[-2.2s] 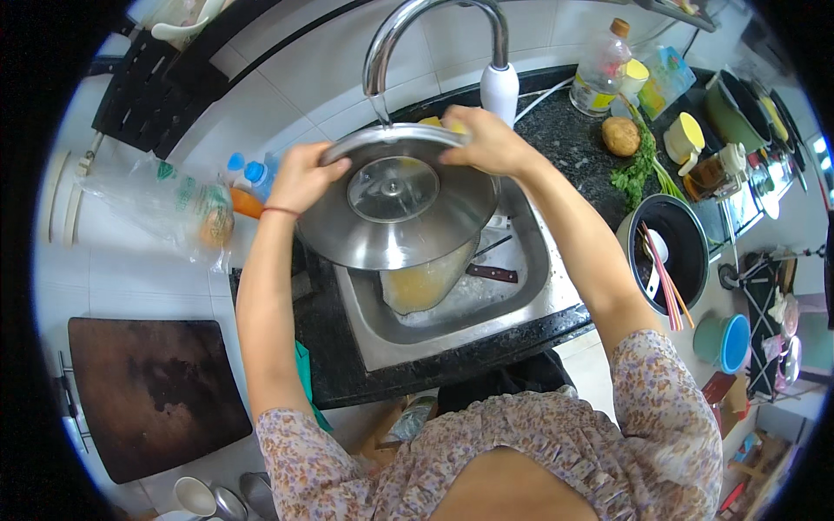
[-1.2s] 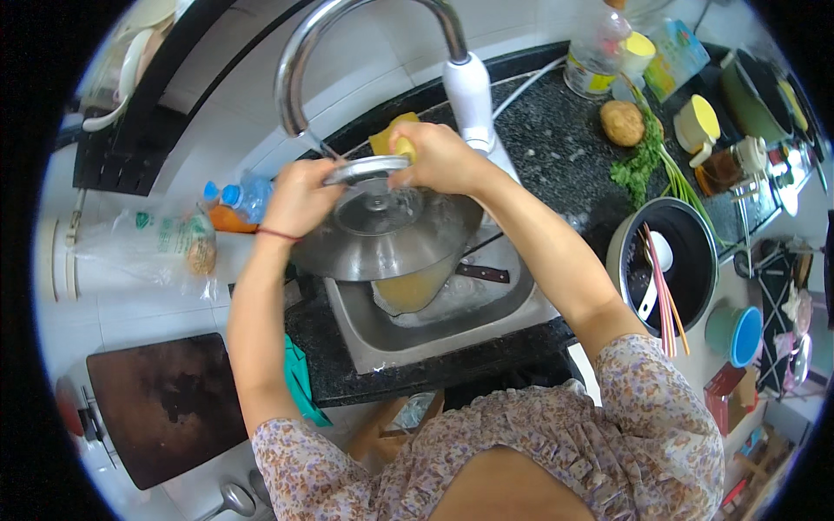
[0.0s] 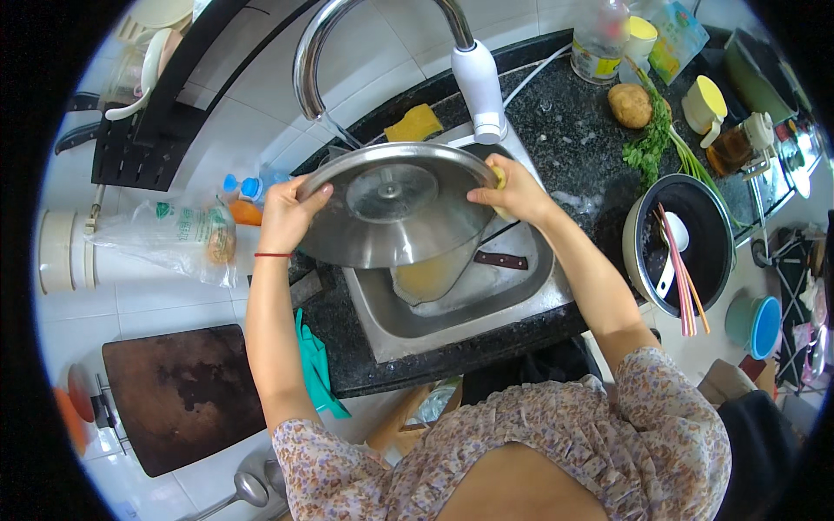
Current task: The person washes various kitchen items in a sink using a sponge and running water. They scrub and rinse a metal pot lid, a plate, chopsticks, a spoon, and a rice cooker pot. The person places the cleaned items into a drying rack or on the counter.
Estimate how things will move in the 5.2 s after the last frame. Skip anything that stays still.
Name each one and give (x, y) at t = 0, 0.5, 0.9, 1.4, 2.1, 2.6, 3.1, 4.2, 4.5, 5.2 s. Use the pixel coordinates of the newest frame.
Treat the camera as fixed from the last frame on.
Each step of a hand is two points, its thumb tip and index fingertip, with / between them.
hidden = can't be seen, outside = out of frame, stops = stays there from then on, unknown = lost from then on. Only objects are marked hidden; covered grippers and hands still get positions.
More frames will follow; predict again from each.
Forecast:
steel pot lid with glass center: (394, 202) (415, 202) (420, 179) (385, 203) (396, 235) (401, 215) (374, 209) (379, 210) (408, 190) (382, 167)
yellow sponge: (498, 178) (549, 204) (560, 196) stops
left hand: (330, 185)/(328, 180) (381, 155)/(370, 149) (386, 142)/(377, 136) (345, 167)/(337, 166) (354, 182)/(349, 176) (342, 186)/(329, 198) (299, 220)/(298, 228) (300, 201)/(295, 204) (311, 197)/(311, 195) (409, 249)/(401, 235)
right hand: (470, 192)/(483, 174) (535, 176)/(536, 154) (512, 167)/(509, 162) (417, 138)/(425, 133) (310, 151)/(313, 154) (343, 154)/(342, 142) (435, 161)/(438, 154) (418, 154)/(425, 154) (469, 150)/(468, 149) (465, 193)/(456, 187)

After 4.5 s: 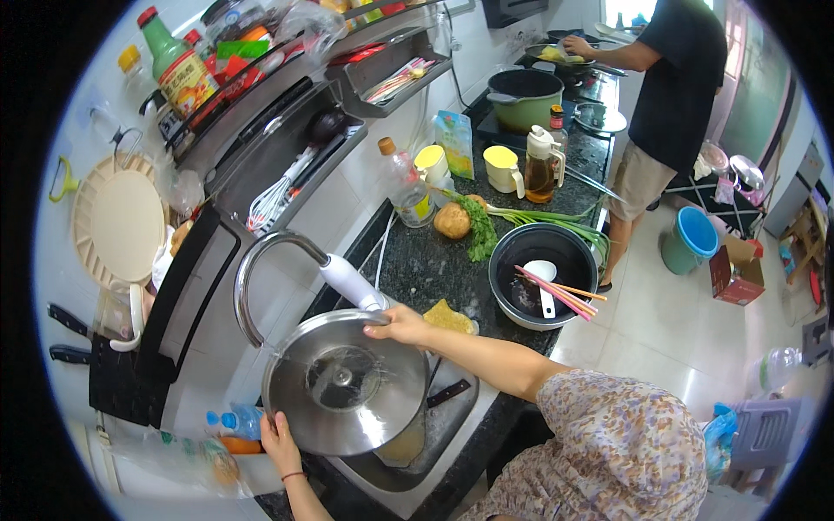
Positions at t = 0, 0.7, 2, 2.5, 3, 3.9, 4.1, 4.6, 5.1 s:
steel pot lid with glass center: (344, 380) (319, 375) (351, 375) (351, 394) (342, 394) (354, 404) (333, 408) (340, 398) (302, 415)
left hand: (280, 414)/(279, 414) (371, 423)/(361, 418) (315, 410)/(312, 411) (303, 369)/(289, 369) (311, 367)/(304, 366) (297, 390)/(294, 388) (280, 406)/(272, 413) (299, 370)/(297, 358) (253, 418)/(250, 408)
right hand: (366, 332)/(367, 331) (383, 363)/(377, 363) (328, 347)/(317, 338) (310, 361)/(304, 346) (312, 367)/(309, 354) (284, 383)/(285, 375) (342, 371)/(336, 357) (328, 355)/(332, 345) (273, 352)/(294, 371)

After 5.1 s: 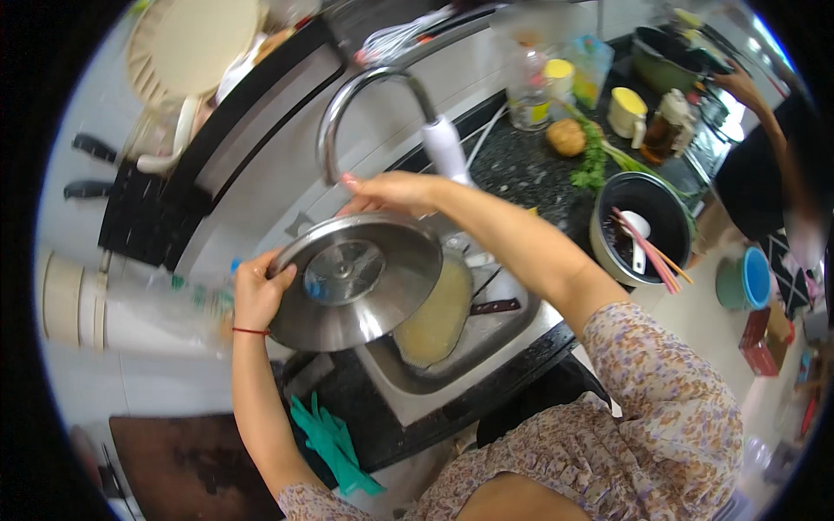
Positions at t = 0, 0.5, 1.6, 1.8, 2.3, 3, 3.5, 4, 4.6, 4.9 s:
steel pot lid with glass center: (349, 279) (374, 311) (462, 240) (480, 218) (603, 172) (651, 147) (716, 139) (702, 148) (723, 154) (737, 152)
left hand: (291, 270)/(291, 258) (316, 331)/(334, 317) (329, 254)/(345, 248) (374, 233)/(386, 235) (387, 213)/(398, 220) (392, 226)/(405, 229) (393, 234)/(399, 234) (434, 195)/(438, 206) (439, 219)/(414, 214) (436, 263)/(417, 240)
right hand: (342, 199)/(356, 227) (354, 213)/(351, 247) (484, 172)/(480, 196) (512, 159)/(496, 177) (624, 141)/(619, 148) (686, 121)/(678, 133) (749, 132)/(741, 140) (748, 128)/(740, 138) (740, 131)/(729, 133) (747, 128)/(746, 133)

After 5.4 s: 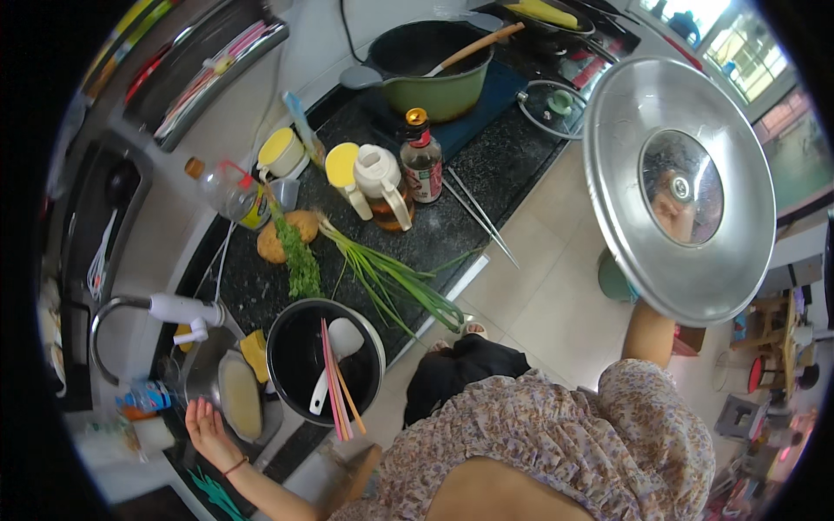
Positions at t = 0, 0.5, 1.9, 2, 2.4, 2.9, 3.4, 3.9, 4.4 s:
steel pot lid with glass center: (679, 189) (714, 149) (575, 5) (574, 4) outside outside hidden hidden hidden
metal tongs: (478, 214) (478, 214) (478, 214) (478, 214) (478, 214) (478, 214) (489, 245) (492, 233) (392, 343)
left hand: (201, 417)/(192, 405) (274, 358)/(255, 337) (623, 121)/(604, 123) (629, 121)/(612, 122) (644, 146)/(630, 151) (665, 267)/(651, 277) (622, 331)/(606, 336) (504, 402)/(489, 399) (394, 449)/(385, 441)
right hand: (688, 179)/(680, 182) (723, 148)/(717, 147) outside outside outside (592, 139)/(583, 143) (472, 202)/(464, 212) (480, 202)/(479, 204) (375, 336)/(356, 327)

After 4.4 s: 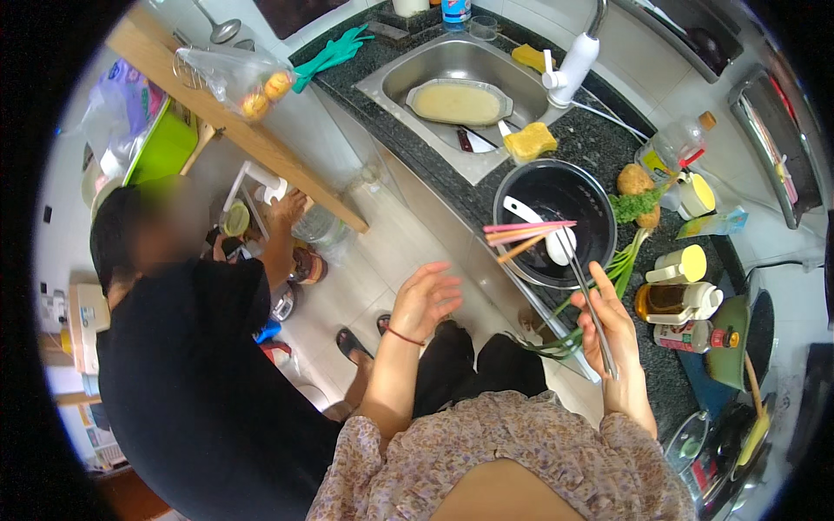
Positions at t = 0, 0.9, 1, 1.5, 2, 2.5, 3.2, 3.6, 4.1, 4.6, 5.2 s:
yellow sponge: (530, 142) (530, 142) (530, 142) (546, 171) (509, 84) outside outside (491, 78) (496, 61) (452, 47) (494, 63)
oval plate with striped rim: (459, 103) (459, 103) (459, 103) (461, 107) (462, 111) (463, 117) (469, 99) (467, 89) (465, 54) (458, 55) (466, 57)
metal tongs: (589, 306) (510, 229) stops
left hand: (439, 275)/(446, 265) (446, 108)/(450, 110) (438, 105)/(442, 107) (450, 106)/(452, 110) (439, 102)/(443, 107) (428, 109)/(424, 119) (438, 96)/(441, 93) (447, 91)/(462, 87) (439, 63)/(447, 38) (430, 61)/(442, 45) (429, 57)/(452, 42)
right hand: (602, 293)/(595, 268) (557, 136)/(562, 126) (536, 121)/(551, 118) (540, 157)/(557, 138) (520, 72)/(521, 69) outside outside (496, 72)/(508, 73) (482, 71)/(487, 62) (452, 60)/(459, 50) (472, 74)/(480, 62)

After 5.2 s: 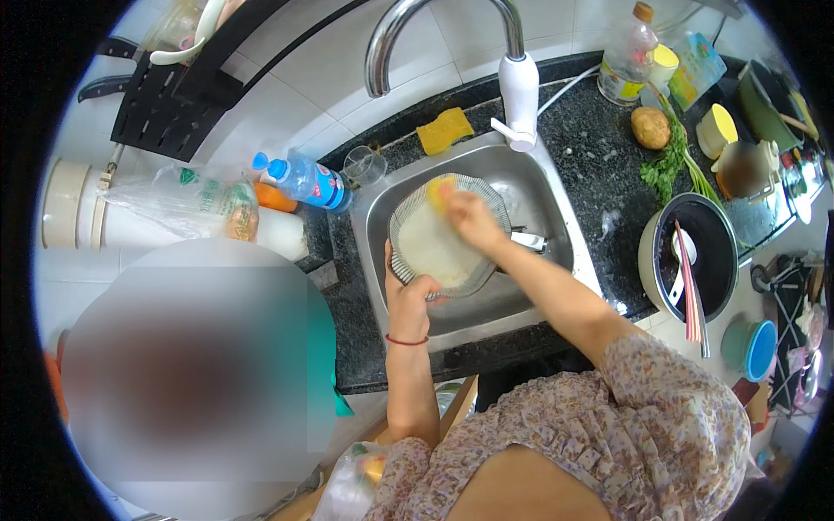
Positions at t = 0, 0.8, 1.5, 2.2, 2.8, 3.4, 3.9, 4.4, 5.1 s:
yellow sponge: (442, 194) (419, 282) (486, 223) (445, 302) (409, 281) (407, 247) (433, 289) (473, 225) (465, 194)
oval plate with striped rim: (447, 236) (433, 249) (439, 260) (435, 258) (441, 249) (444, 255) (435, 255) (430, 258) (426, 264)
left hand: (430, 285)/(402, 238) (409, 293)/(405, 263) (401, 304)/(396, 271) (408, 299)/(391, 260) (391, 276)/(399, 261) (391, 278)/(406, 267) (392, 277)/(389, 259) (404, 296)/(380, 258) (391, 320)/(365, 272)
right hand: (444, 226)/(428, 208) (444, 282)/(424, 275) (493, 228)/(485, 227) (461, 283)/(451, 285) (420, 285)/(405, 283) (429, 262)/(412, 246) (448, 296)/(440, 298) (466, 219)/(460, 204) (456, 210)/(471, 189)

